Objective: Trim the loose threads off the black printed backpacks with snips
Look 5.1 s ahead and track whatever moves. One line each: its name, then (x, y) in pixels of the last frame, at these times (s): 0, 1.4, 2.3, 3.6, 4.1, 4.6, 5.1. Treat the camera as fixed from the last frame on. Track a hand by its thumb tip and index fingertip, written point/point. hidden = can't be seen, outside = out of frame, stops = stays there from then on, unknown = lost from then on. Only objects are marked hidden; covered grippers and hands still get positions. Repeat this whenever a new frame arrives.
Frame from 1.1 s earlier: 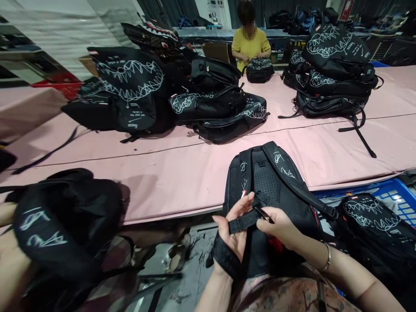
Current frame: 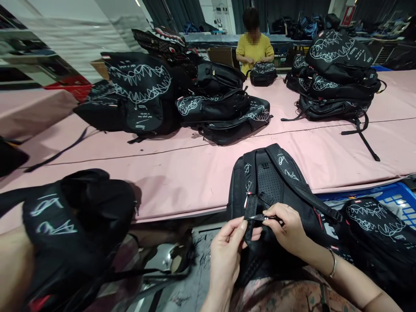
black printed backpack: (273, 212) (272, 214) (270, 213) (273, 202) (278, 213) (275, 211) (274, 208)
black thread snips: (268, 218) (284, 219) (307, 180) hidden (310, 228) (296, 238) hidden
right hand: (267, 218)/(265, 219) (289, 218)/(285, 206) (306, 178)/(308, 172) (272, 157)/(269, 161) (296, 218)/(290, 213) (291, 222)/(288, 221) (287, 208)/(295, 206)

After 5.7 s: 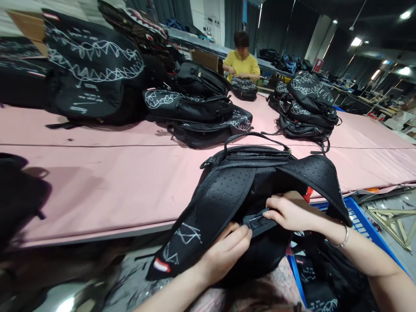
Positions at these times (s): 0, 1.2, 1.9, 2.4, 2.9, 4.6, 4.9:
black printed backpack: (252, 215) (253, 219) (251, 213) (252, 209) (250, 206) (246, 203) (244, 203)
black thread snips: hidden hidden (281, 192) (278, 218) (277, 203) hidden hidden
left hand: (244, 237)/(254, 236) (248, 211)/(249, 217) (249, 201)/(252, 205) (259, 183)/(264, 184) (265, 184)/(261, 186) (250, 182)/(249, 186) (248, 184)/(248, 187)
right hand: (264, 213)/(272, 214) (270, 204)/(276, 205) (276, 201)/(278, 190) (285, 206)/(284, 213) (282, 199)/(283, 204) (272, 176)/(268, 181) (265, 177)/(262, 180)

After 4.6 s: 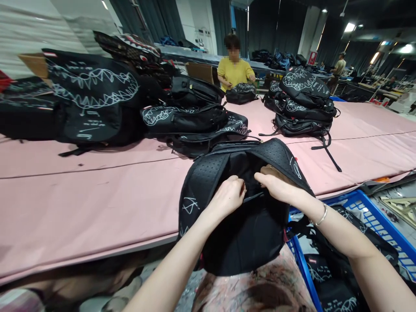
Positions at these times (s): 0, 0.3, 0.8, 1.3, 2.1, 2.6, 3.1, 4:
black printed backpack: (240, 210) (239, 211) (241, 212) (238, 214) (235, 182) (204, 186) (216, 185) (223, 170)
black thread snips: hidden hidden hidden (259, 198) (272, 213) (228, 208) (227, 231) (242, 246)
left hand: (243, 189)/(244, 193) (242, 190)/(242, 194) (242, 190)/(243, 193) (236, 189)/(239, 192) (205, 155)/(210, 146) (172, 201)/(150, 179) (210, 188)/(192, 175) (213, 235)/(197, 227)
right hand: (264, 180)/(261, 186) (257, 181)/(255, 185) (260, 181)/(258, 186) (266, 203)/(263, 196) (264, 206)/(262, 200) (223, 197)/(224, 201) (225, 214)/(225, 220) (246, 234)/(239, 237)

